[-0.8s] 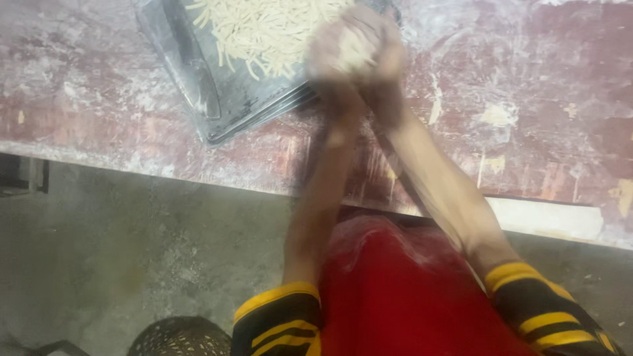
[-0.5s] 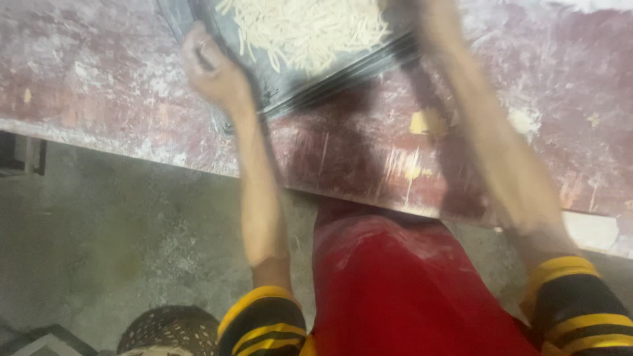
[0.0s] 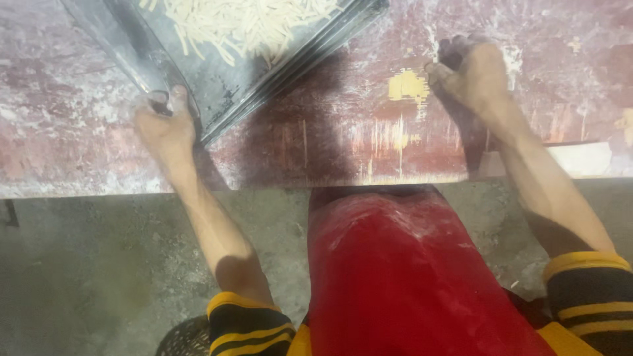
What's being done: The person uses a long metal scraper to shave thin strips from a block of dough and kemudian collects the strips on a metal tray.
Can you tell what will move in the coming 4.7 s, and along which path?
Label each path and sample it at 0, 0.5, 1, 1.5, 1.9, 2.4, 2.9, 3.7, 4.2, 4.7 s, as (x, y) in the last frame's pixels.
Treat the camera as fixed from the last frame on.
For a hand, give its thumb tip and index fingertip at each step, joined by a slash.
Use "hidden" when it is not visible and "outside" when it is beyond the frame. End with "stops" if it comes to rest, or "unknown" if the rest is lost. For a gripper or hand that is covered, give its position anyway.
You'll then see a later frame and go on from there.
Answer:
long metal knife: (133, 49) (150, 64) (127, 108) (312, 135) (342, 113) (315, 66) (315, 66) (315, 66) (347, 69) (377, 105)
long white dough block: (559, 160) (559, 160) (559, 160) (559, 160) (559, 160) (505, 103) (494, 103) (432, 116) (455, 103) (431, 93)
left hand: (178, 94)/(168, 99) (180, 90)/(174, 91) (177, 147)/(176, 136) (302, 185)/(293, 173) (318, 147)/(302, 137) (434, 120)/(440, 106) (429, 129)/(448, 85) (386, 126)/(374, 96) (359, 80)/(342, 82) (389, 140)/(385, 148)
right hand: (438, 68)/(444, 63) (451, 74)/(462, 56) (219, 2)/outside (434, 1)/outside (571, 45)/(563, 41) (498, 126)/(501, 78) (493, 120)/(491, 112) (432, 135)/(427, 93) (418, 118)/(418, 77) (410, 98)/(410, 81)

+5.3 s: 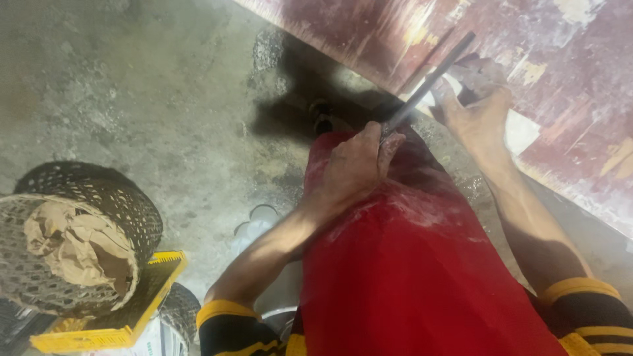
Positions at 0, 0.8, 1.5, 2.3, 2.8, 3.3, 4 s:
long metal knife: (423, 89) (407, 85) (403, 96) (402, 95) (388, 109) (402, 93) (402, 97)
long white dough block: (477, 111) (461, 114) (459, 109) (461, 108) (459, 113) (463, 108) (462, 104)
left hand: (397, 140)/(380, 144) (400, 127)/(385, 134) (385, 150)/(371, 157) (384, 149)/(370, 157) (380, 141)/(370, 150) (396, 134)/(382, 145) (391, 144)/(374, 152)

